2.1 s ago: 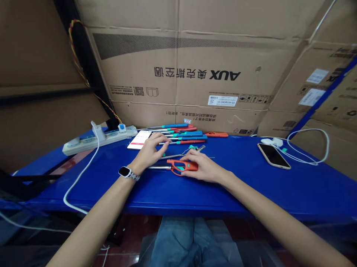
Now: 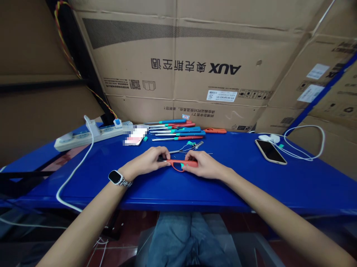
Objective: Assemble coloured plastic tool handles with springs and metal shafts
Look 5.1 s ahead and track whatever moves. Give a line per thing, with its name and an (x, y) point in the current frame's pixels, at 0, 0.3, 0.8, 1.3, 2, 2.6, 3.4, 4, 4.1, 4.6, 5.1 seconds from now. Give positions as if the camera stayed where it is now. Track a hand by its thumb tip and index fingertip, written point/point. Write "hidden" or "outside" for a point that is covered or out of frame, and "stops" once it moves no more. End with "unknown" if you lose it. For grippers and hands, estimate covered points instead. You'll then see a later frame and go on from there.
orange lighter with metal shaft: (177, 164) (177, 162) (177, 161) (177, 166) (177, 166) (176, 166) (178, 167) (177, 162) (179, 156) (184, 139) (170, 143)
left hand: (173, 163)/(170, 162) (173, 162)/(172, 157) (172, 160)/(173, 160) (171, 166)/(173, 164) (168, 167)/(171, 164) (167, 167)/(170, 166) (171, 167)/(170, 167) (169, 161)/(170, 160) (170, 154)/(172, 147) (187, 127)/(189, 134) (176, 127)/(177, 133)
right hand: (183, 168)/(187, 165) (184, 167)/(186, 162) (184, 166)/(192, 167) (183, 173)/(184, 164) (184, 171)/(182, 165) (183, 173)/(180, 165) (186, 167)/(187, 167) (187, 169)/(196, 172) (190, 162)/(196, 168) (194, 146)/(192, 159) (186, 150)/(188, 160)

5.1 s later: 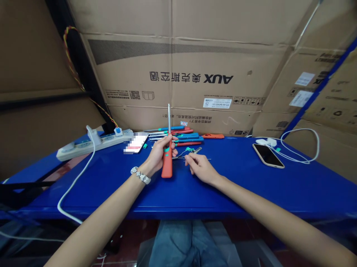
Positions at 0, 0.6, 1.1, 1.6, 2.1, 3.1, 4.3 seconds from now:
orange lighter with metal shaft: (168, 150) (165, 149) (146, 138) (150, 148) (164, 157) (169, 160) (173, 159)
small teal collar: (159, 158) (159, 158) (159, 158) (168, 140) (193, 148) (175, 158) (177, 157)
left hand: (174, 134)/(176, 140) (170, 134)/(169, 140) (156, 134)/(155, 140) (157, 146)/(154, 153) (168, 158)/(168, 160) (174, 162)/(176, 145) (176, 161)/(180, 146)
right hand: (185, 156)/(187, 166) (179, 161)/(182, 165) (175, 151)/(176, 155) (164, 146)/(167, 148) (193, 143)/(194, 148) (172, 155)/(176, 158) (177, 151)/(183, 155)

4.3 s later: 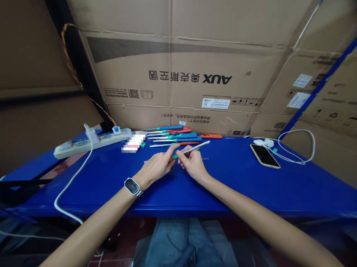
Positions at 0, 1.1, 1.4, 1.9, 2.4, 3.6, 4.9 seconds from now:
orange lighter with metal shaft: (171, 158) (168, 169) (169, 170) (165, 172) stops
small teal collar: (175, 156) (159, 169) hidden hidden hidden hidden hidden
small screwdriver with purple handle: (202, 159) hidden hidden (189, 159) (178, 150) (192, 143) (192, 150)
left hand: (174, 160)/(178, 145) (169, 167)/(163, 170) (179, 172)/(178, 168) (173, 165)/(172, 165) (168, 157)/(167, 161) (180, 160)/(178, 159) (187, 172)/(183, 167)
right hand: (175, 151)/(181, 155) (187, 172)/(181, 164) (184, 173)/(180, 166) (185, 161)/(187, 160) (175, 141)/(177, 137) (194, 136)/(199, 136) (189, 142)/(191, 141)

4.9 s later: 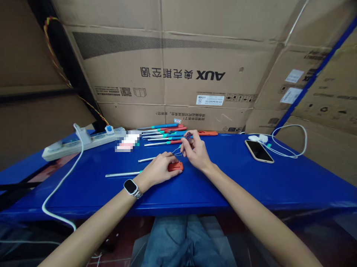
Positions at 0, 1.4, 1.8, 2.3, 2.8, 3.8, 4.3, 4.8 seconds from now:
left hand: (182, 170)/(178, 165) (181, 169)/(177, 166) (178, 161)/(178, 164) (181, 163)/(180, 163) (181, 168)/(178, 165) (185, 133)/(180, 135) (184, 134)/(185, 138) (184, 135)/(185, 137)
right hand: (182, 139)/(184, 138) (179, 144)/(180, 142) (184, 139)/(187, 137) (184, 138)/(188, 137) (180, 143)/(181, 139) (177, 144)/(178, 142) (180, 143)/(180, 146) (179, 144)/(178, 143)

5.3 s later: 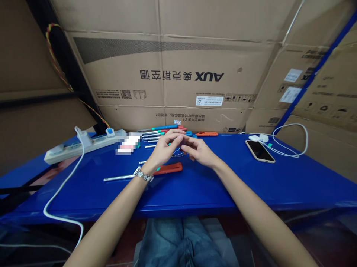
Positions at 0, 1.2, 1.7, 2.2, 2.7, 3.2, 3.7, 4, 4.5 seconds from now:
orange lighter with metal shaft: (156, 171) (156, 171) (156, 171) (156, 171) (162, 166) (160, 169) stops
small screwdriver with purple handle: (182, 148) (180, 148) (181, 148) (181, 149) (183, 148) (181, 151) (184, 146) (178, 151) (190, 142)
left hand: (185, 137)/(188, 140) (186, 139)/(184, 138) (187, 139)/(183, 141) (187, 139)/(183, 142) (175, 169)/(178, 161) (176, 171)/(176, 165) (176, 170)/(176, 166) (177, 171)/(176, 167) (176, 172)/(178, 164)
right hand: (179, 147)/(178, 146) (176, 147)/(181, 148) (176, 146)/(186, 147) (176, 146)/(179, 147) (177, 149)/(187, 148) (181, 142)/(173, 138) (174, 141)/(187, 142) (177, 145)/(175, 144) (185, 141)/(189, 142)

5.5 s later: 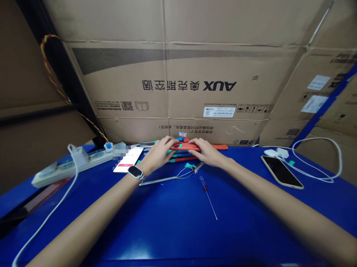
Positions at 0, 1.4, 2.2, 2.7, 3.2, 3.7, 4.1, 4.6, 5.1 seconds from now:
orange handle half shell: (218, 147) (218, 147) (216, 148) (197, 177) (180, 185) (180, 183) (174, 181) (180, 163) (178, 166)
orange handle half shell: hidden hidden (215, 150) (197, 182) (178, 197) stops
left hand: (175, 150)/(181, 144) (177, 153)/(180, 151) (208, 149)/(209, 146) (195, 184)/(197, 165) (171, 186)/(173, 184) (174, 193)/(175, 178) (165, 190)/(166, 179) (175, 202)/(174, 192) (173, 177)/(174, 177)
right hand: (190, 150)/(187, 145) (206, 151)/(200, 147) (216, 152)/(213, 146) (196, 186)/(189, 174) (184, 189)/(179, 182) (186, 177)/(183, 171) (186, 198)/(186, 189) (187, 165)/(187, 161) (189, 162)/(185, 162)

